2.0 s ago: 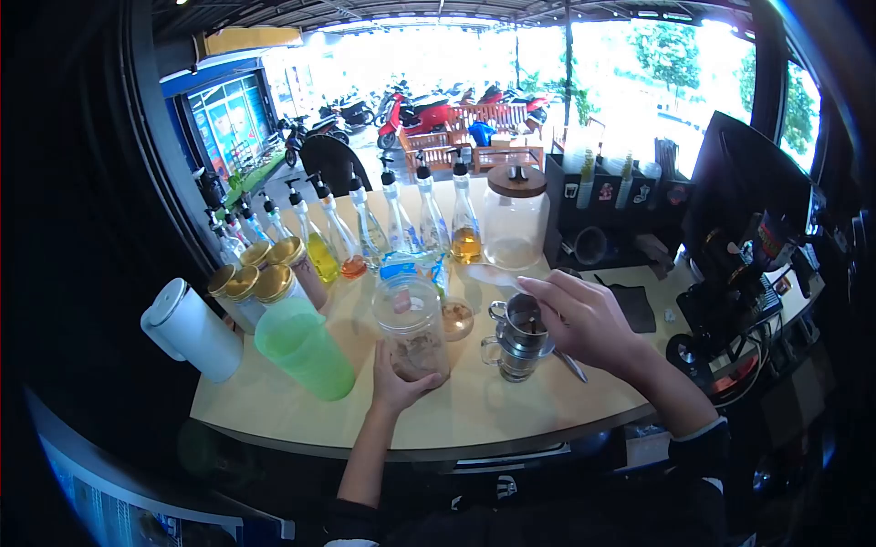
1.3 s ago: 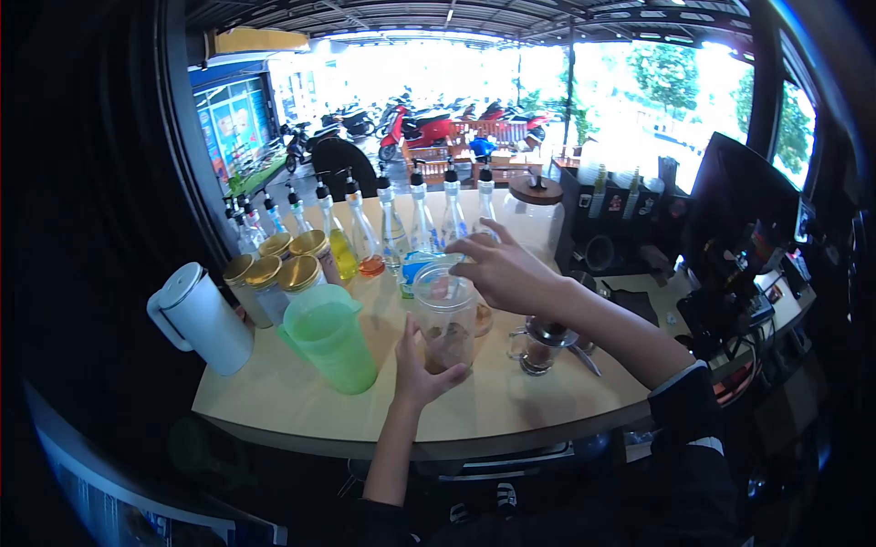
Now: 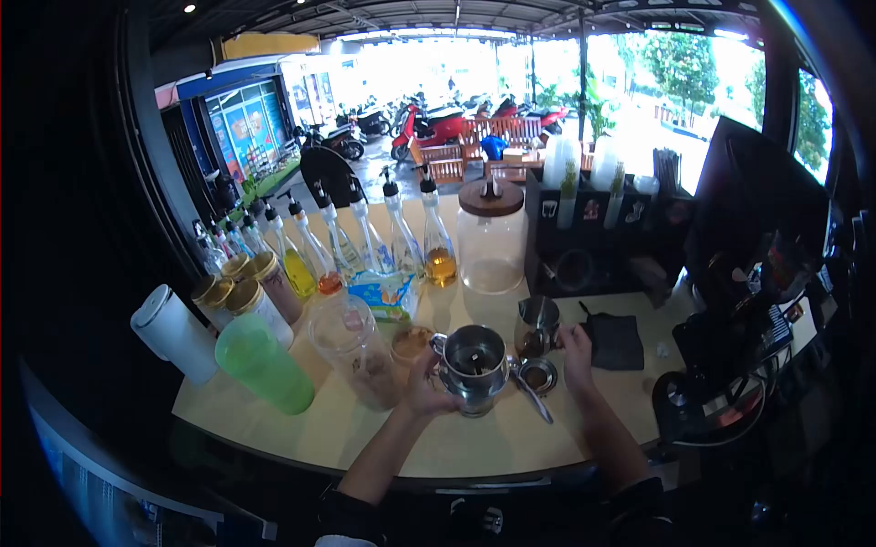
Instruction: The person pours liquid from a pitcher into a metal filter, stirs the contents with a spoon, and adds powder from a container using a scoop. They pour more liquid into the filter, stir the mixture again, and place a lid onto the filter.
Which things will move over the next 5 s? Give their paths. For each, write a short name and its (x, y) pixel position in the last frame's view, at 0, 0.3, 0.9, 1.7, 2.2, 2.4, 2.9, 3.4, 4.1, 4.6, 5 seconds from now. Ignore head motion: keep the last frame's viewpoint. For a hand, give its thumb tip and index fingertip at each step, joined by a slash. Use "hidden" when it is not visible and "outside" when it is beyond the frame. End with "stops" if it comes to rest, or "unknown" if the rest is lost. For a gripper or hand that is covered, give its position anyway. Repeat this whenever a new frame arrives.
small steel pitcher: (537, 327) (548, 322) (523, 311) (505, 315) (504, 319) (505, 320) (505, 320) (507, 319) (495, 308) (503, 311) (504, 307)
right hand: (560, 322)/(560, 333) (578, 305)/(577, 315) (530, 271)/(548, 269) (509, 280)/(520, 272) (507, 288)/(524, 282) (507, 288)/(523, 281) (505, 287)/(519, 275) (510, 283)/(524, 276) (501, 274)/(513, 267) (507, 277)/(524, 271) (508, 274)/(523, 269)

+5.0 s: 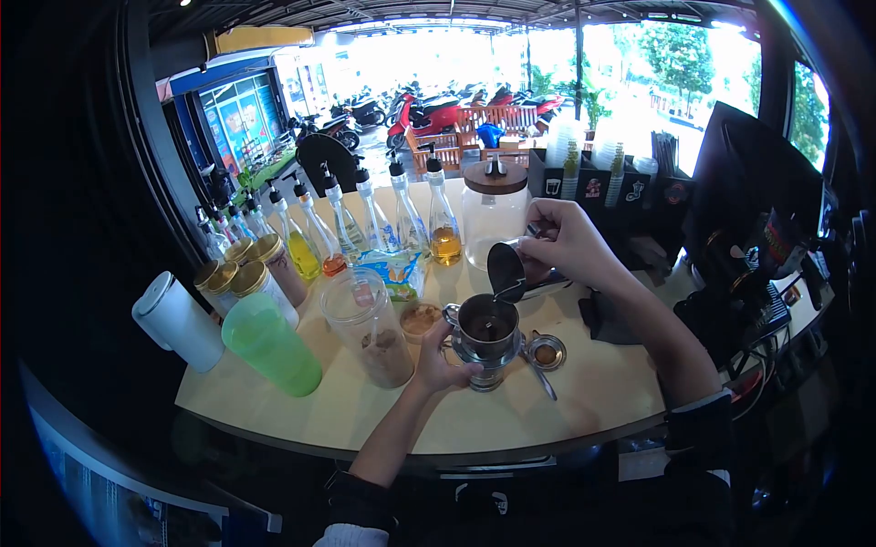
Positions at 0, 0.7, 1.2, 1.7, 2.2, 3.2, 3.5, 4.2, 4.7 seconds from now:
small steel pitcher: (520, 269) (508, 282) (536, 272) (547, 283) (542, 292) (545, 283) stops
metal spoon: (541, 373) (541, 373) (541, 373) (541, 373) (541, 373) (529, 362) (563, 286) (504, 324) (501, 323)
right hand: (521, 240)/(535, 236) (504, 253)/(521, 244) (534, 251)/(549, 244) (558, 252)/(566, 258) (564, 278)/(566, 282) (546, 377)/(529, 370) (584, 300)/(574, 295) (515, 327)/(510, 316) (514, 331)/(512, 318)

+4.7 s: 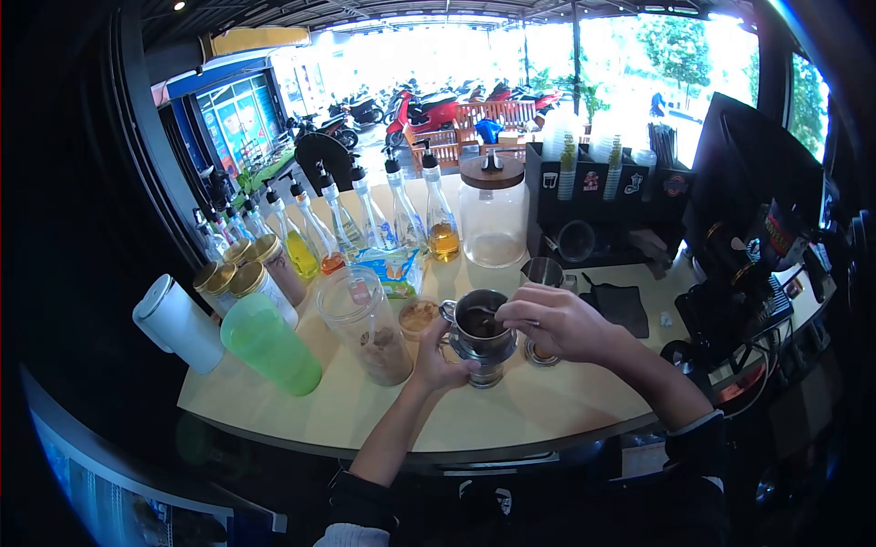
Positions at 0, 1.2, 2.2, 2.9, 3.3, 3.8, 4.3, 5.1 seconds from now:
metal coffee filter cup: (483, 324) (483, 325) (485, 326) (485, 325) (483, 322) (481, 311) (485, 299) (478, 297)
metal spoon: (495, 319) (507, 317) (515, 313) (494, 312) (505, 317) (514, 319) (522, 315) (521, 296)
left hand: (481, 362)/(469, 311) (480, 362)/(468, 312) (482, 362)/(471, 315) (482, 361)/(464, 300) (494, 348)/(468, 285) (491, 341)/(467, 277) (486, 330)/(483, 260) (477, 329)/(478, 257)
right hand: (511, 326)/(508, 313) (507, 320)/(503, 311) (519, 323)/(514, 313) (513, 333)/(510, 321) (517, 339)/(511, 323) (522, 345)/(514, 326) (536, 337)/(523, 321) (535, 307)/(520, 297)

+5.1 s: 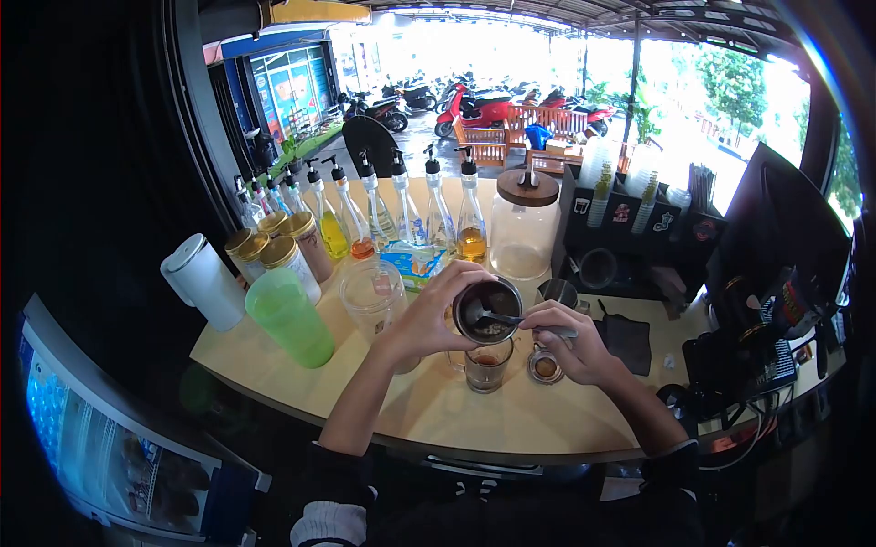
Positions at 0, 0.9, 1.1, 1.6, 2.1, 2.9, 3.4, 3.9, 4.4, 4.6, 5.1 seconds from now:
metal spoon: (520, 323) (532, 305) (535, 307) (536, 312) (526, 325) (520, 336) (513, 330) (513, 323) (515, 328) (518, 330) (524, 326)
left hand: (482, 341)/(494, 275) (483, 340)/(502, 276) (486, 341)/(506, 278) (486, 346)/(503, 282) (501, 335)/(493, 274) stops
right hand: (536, 332)/(525, 320) (551, 301)/(541, 300) (553, 293)/(542, 301) (545, 307)/(543, 309) (540, 353)/(530, 338) (524, 361)/(519, 343) (523, 358)/(514, 341) (517, 355)/(518, 339) (517, 345)/(521, 337) (515, 353)/(521, 338) (529, 348)/(532, 334)

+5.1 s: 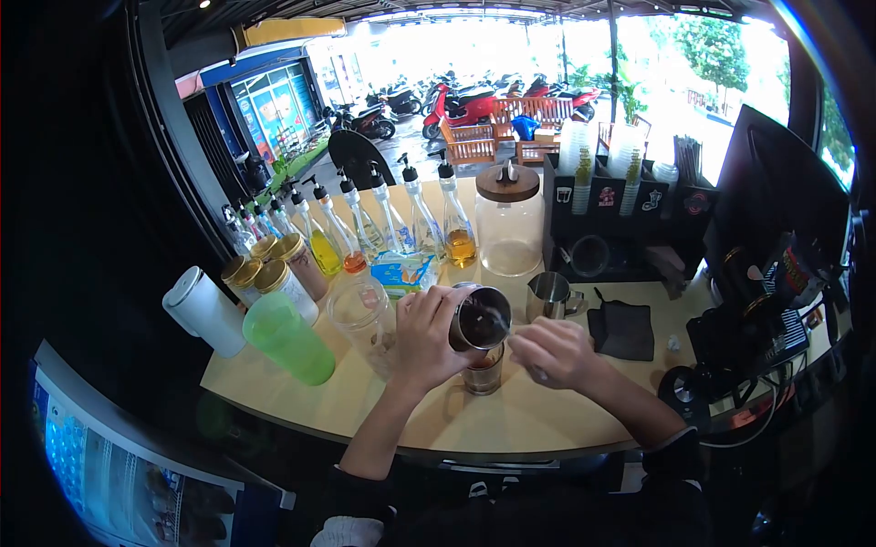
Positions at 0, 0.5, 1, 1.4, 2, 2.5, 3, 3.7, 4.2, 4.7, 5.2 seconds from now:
metal spoon: (505, 328) (512, 328) (511, 327) (498, 345) (505, 348) (509, 333) (510, 316) stops
left hand: (482, 342)/(473, 285) (487, 338)/(469, 285) (490, 352)/(479, 288) (482, 356)/(476, 287) (471, 352)/(473, 287) (470, 354)/(475, 289) stops
right hand: (514, 349)/(513, 335) (517, 340)/(519, 330) (516, 350)/(516, 333) (506, 374)/(495, 356) (510, 361)/(499, 344) (519, 334)/(511, 332) (522, 309)/(513, 319) (522, 299)/(519, 311) (514, 307)/(512, 310) stops

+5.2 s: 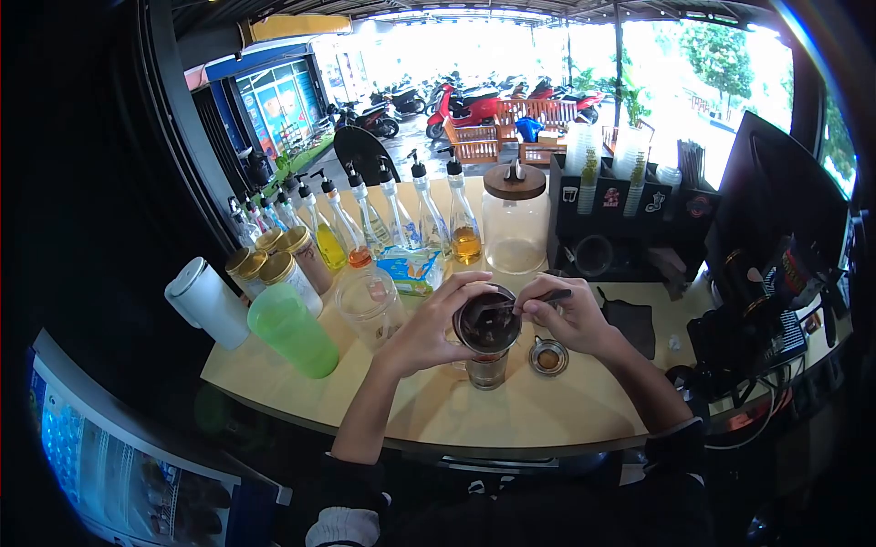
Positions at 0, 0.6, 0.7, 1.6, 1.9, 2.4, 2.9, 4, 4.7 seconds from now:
small steel pitcher: (549, 288) (549, 288) (549, 288) (549, 288) (549, 288) (549, 288) (549, 288) (552, 299) (531, 279)
metal spoon: (523, 302) (523, 307) (526, 301) (518, 293) (515, 299) (509, 312) (499, 315) (449, 293) (450, 290)
left hand: (483, 355)/(497, 287) (482, 356)/(497, 291) (480, 356)/(495, 291) (475, 353)/(492, 292) (477, 346)/(484, 283) (485, 355)/(481, 295) (485, 342)/(477, 293) (458, 299)/(460, 289) (457, 291)/(457, 281)
right hand: (521, 305)/(520, 303) (524, 295)/(520, 304) (525, 289)/(520, 299) (515, 287)/(512, 300) (514, 286)/(514, 293) (511, 304)/(512, 303) (482, 321)/(492, 315) (575, 288)/(575, 297) (548, 249)/(557, 253)

